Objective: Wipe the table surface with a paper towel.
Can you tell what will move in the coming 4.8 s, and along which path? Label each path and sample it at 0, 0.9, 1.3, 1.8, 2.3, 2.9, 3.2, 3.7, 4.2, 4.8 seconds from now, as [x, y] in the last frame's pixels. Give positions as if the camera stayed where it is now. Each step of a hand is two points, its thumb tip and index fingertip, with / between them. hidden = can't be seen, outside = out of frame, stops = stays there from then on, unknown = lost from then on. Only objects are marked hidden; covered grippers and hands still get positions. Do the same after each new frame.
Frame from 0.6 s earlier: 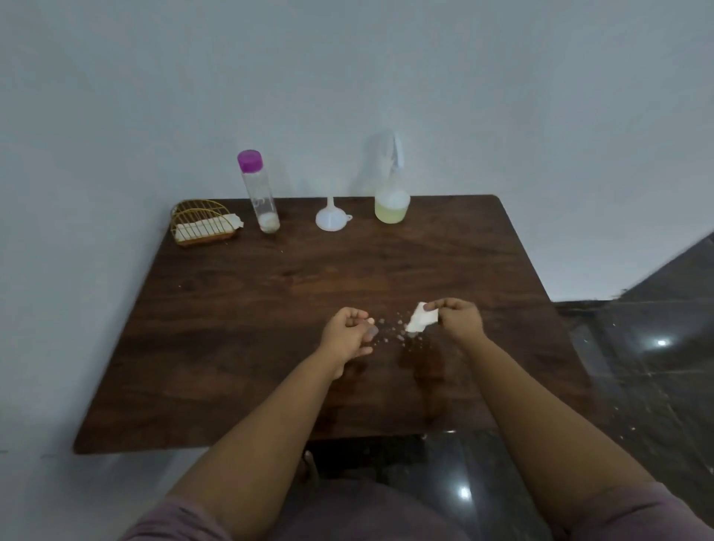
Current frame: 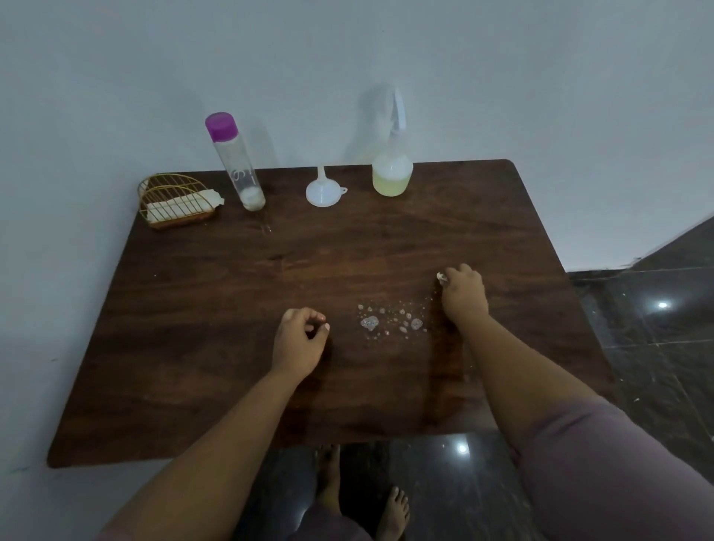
white folded paper towel: [443, 278] [340, 354] [377, 333] [352, 300] [286, 390] [306, 373] [408, 352] [391, 329] [378, 311] [382, 372]
left hand: [324, 325]/[322, 321] [307, 343]/[304, 340] [293, 351]/[290, 348] [281, 345]/[277, 343] [269, 338]/[267, 336] [273, 376]/[269, 374] [294, 404]/[290, 403] [275, 415]/[273, 416] [283, 392]/[278, 391] [294, 403]/[289, 400]
right hand: [456, 280]/[450, 280] [349, 354]/[343, 344] [379, 325]/[398, 319] [360, 305]/[356, 297] [292, 391]/[286, 385] [316, 376]/[309, 361] [402, 352]/[410, 359] [298, 471]/[282, 455] [386, 317]/[384, 294] [390, 376]/[389, 363]

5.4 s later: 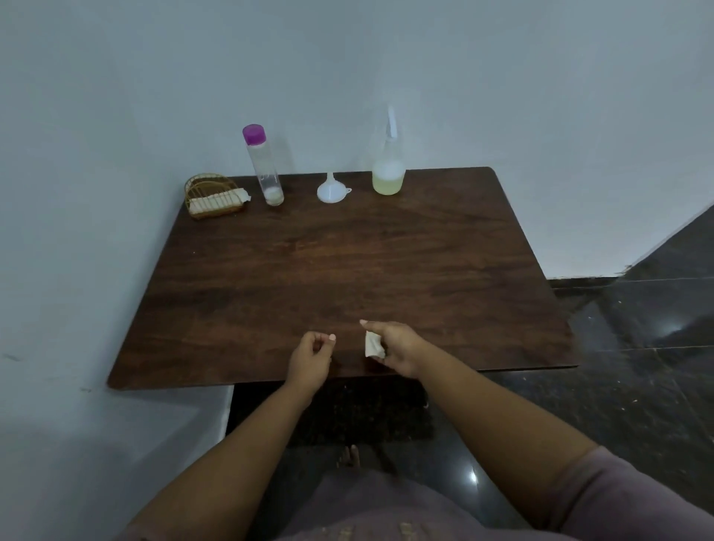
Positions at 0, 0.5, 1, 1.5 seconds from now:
white folded paper towel: [374, 345] [473, 273] [570, 245] [586, 244]
left hand: [332, 333]/[331, 342] [457, 267]/[450, 265] [566, 238]/[561, 232] [556, 217]/[550, 214]
right hand: [361, 325]/[364, 328] [466, 276]/[467, 265] [563, 242]/[564, 237] [589, 239]/[584, 241]

